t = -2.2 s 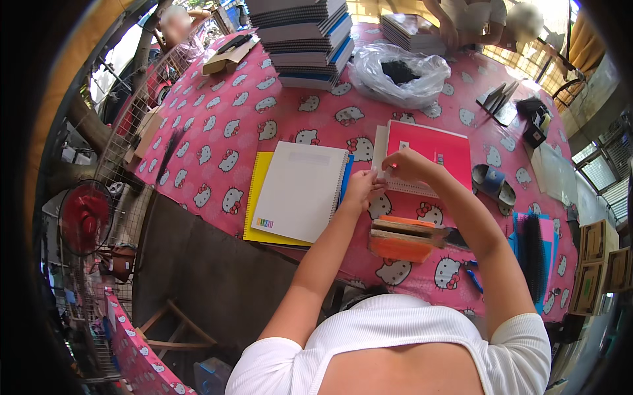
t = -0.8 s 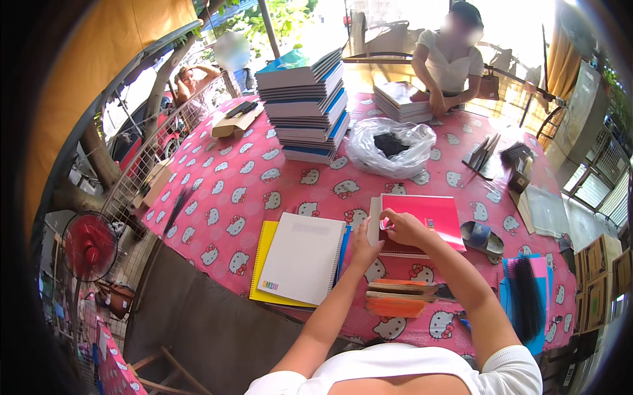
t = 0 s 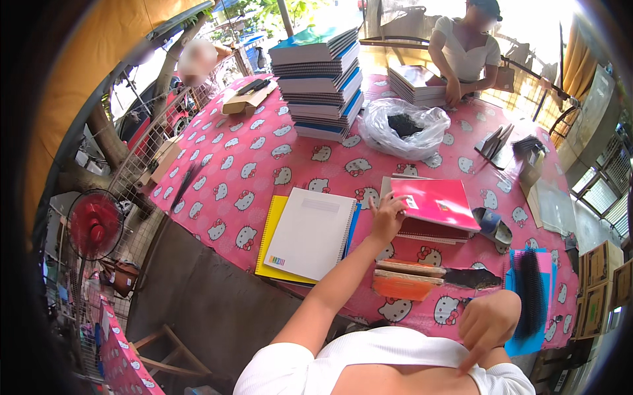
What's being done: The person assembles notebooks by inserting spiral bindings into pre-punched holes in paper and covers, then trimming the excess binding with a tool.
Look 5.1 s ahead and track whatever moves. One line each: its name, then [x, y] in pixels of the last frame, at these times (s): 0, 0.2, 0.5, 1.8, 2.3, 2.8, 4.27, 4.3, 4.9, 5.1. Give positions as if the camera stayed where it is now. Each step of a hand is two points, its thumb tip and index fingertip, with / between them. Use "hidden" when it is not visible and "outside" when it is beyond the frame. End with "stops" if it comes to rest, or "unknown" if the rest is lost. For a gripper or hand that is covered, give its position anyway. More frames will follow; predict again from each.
pink notebook: [433, 203] [436, 192] [437, 213] [420, 270] [417, 269] [415, 268] [416, 268] [417, 268] [424, 269] [417, 270]
blue slide sandal: [493, 227] [493, 227] [493, 227] [493, 227] [493, 227] [493, 227] [490, 223] [490, 220] [457, 255] [505, 254]
black spiral coil: hidden hidden hidden [495, 289] [498, 273] [495, 278] [496, 274] [497, 274] [497, 281] [493, 285]
left hand: [401, 213]/[406, 209] [420, 191]/[419, 188] [395, 200]/[388, 193] [461, 267]/[464, 260] [462, 273]/[463, 265] [464, 274]/[462, 264] [454, 280]/[452, 267] [455, 278]/[452, 267] [457, 282]/[444, 263] [450, 280]/[444, 268]
right hand: [481, 354]/[458, 365] [491, 311]/[483, 296] [474, 238]/[488, 217] [477, 293]/[477, 263] [483, 271]/[486, 260] [473, 280]/[473, 275] [496, 233]/[503, 224] [496, 235]/[502, 225] [465, 261]/[457, 245] [481, 274]/[476, 247]

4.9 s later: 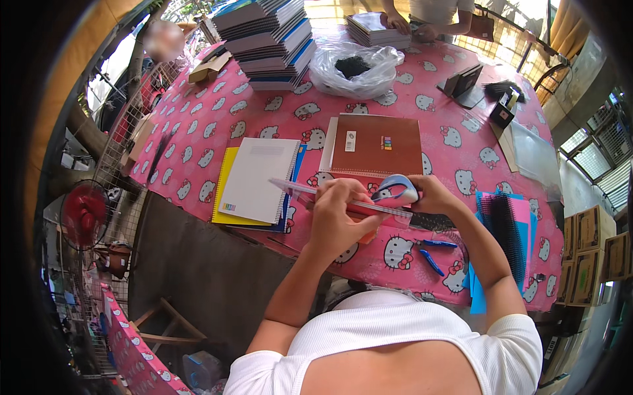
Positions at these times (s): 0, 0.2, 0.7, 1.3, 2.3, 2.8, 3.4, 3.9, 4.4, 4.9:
blue slide sandal: [398, 192] [452, 191] [415, 185] [424, 155] [345, 167] [329, 163] [388, 136] [438, 160] stops
black spiral coil: [435, 219] [434, 224] [432, 222] [425, 214] [390, 204] [367, 206] [357, 198] stops
left hand: [384, 217]/[365, 195] [382, 216]/[368, 201] [377, 212]/[363, 194] [344, 202]/[329, 188] [315, 190]/[295, 173] [295, 185]/[289, 170] [293, 190]/[292, 179] [305, 190]/[302, 182] [302, 191]/[303, 181] [297, 185]/[302, 180]
right hand: [413, 200]/[402, 182] [430, 215]/[421, 183] [415, 199]/[405, 179] [397, 184]/[385, 162] [358, 183]/[345, 162] [345, 174]/[337, 159] [398, 148]/[403, 134] [414, 360]/[375, 341] [402, 386]/[360, 361] outside/[304, 366]

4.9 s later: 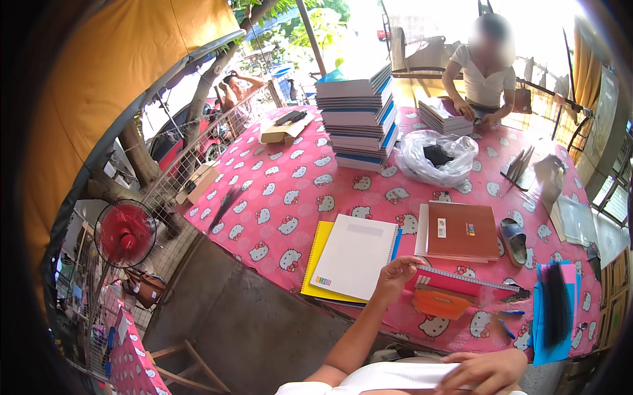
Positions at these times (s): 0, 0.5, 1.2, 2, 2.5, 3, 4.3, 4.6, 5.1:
pink notebook: [447, 283] [447, 286] [452, 284] [451, 288] [438, 257] [432, 285] [346, 260] [353, 259] [353, 259]
black spiral coil: [465, 278] [465, 281] [470, 280] [469, 283] [478, 276] [467, 290] [379, 265] [387, 264] [387, 264]
left hand: [414, 266]/[418, 261] [415, 267]/[418, 261] [412, 268]/[415, 260] [424, 269]/[422, 261] [461, 316]/[454, 310] [465, 314]/[458, 309] [298, 268]/[297, 273] [366, 255]/[348, 244] [385, 280]/[373, 266]
right hand: outside outside/[435, 392] [421, 271]/[426, 263] [492, 320]/[500, 309] [495, 334]/[508, 307] [493, 331]/[500, 312] [489, 282]/[492, 274] [434, 254]/[428, 244] [485, 343]/[459, 358]

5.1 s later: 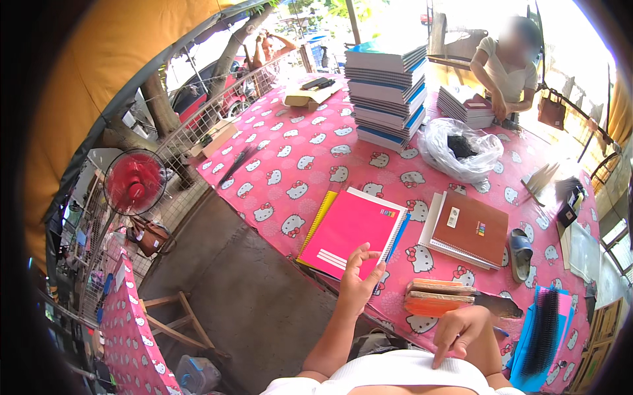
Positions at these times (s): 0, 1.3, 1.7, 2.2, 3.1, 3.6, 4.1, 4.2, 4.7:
left hand: [382, 265]/[373, 248] [440, 306]/[440, 286] [438, 302]/[446, 281] [439, 301]/[448, 282] stops
right hand: [465, 357]/[436, 364] [435, 250]/[432, 234] [433, 250]/[430, 243] [439, 245]/[430, 236] [434, 246]/[434, 241] [438, 244]/[438, 241] [437, 242]/[441, 239] [436, 243]/[441, 239] [432, 251]/[439, 244]

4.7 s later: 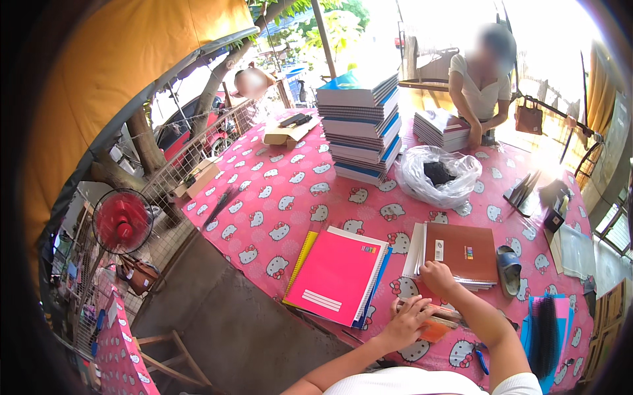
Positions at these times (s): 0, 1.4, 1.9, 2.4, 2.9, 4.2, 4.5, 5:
brown notebook: [460, 253] [450, 251] [453, 256] [455, 312] [441, 298] [430, 302] stops
orange wooden notebook holder: [431, 319] [419, 323] stops
black spiral coil: hidden hidden hidden hidden hidden hidden [543, 326] outside
left hand: [425, 326]/[436, 308] [426, 242]/[418, 231] [423, 251]/[417, 237] [415, 299]/[410, 286] [474, 327]/[476, 290] [479, 320]/[481, 313] stops
right hand: [418, 280]/[424, 272] [472, 271]/[480, 258] [473, 274]/[480, 259] [469, 319]/[476, 312] [453, 329]/[460, 316] [539, 315]/[541, 310] [536, 318]/[540, 311] outside/[476, 393]

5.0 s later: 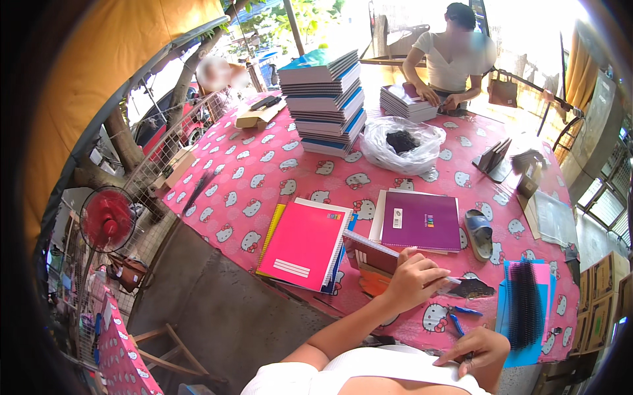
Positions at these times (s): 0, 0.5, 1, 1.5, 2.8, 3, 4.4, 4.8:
blue slide sandal: [479, 234] [479, 234] [479, 234] [479, 234] [479, 234] [479, 234] [489, 271] [480, 245]
black spiral coil: [469, 360] [467, 294] [474, 284] [472, 283] [466, 282] [466, 281] [473, 293] [465, 281]
left hand: [444, 280]/[444, 273] [443, 283]/[441, 275] [443, 279]/[439, 271] [441, 281]/[437, 274] [433, 283]/[434, 269] [432, 282]/[434, 270] [436, 287]/[433, 257] [418, 276]/[412, 256]
right hand: [468, 375]/[445, 355] [453, 286]/[458, 284] [459, 284]/[460, 274] [458, 286]/[455, 276] [451, 282]/[457, 276] [450, 282]/[455, 277] [464, 270]/[466, 258] [458, 268]/[452, 245]

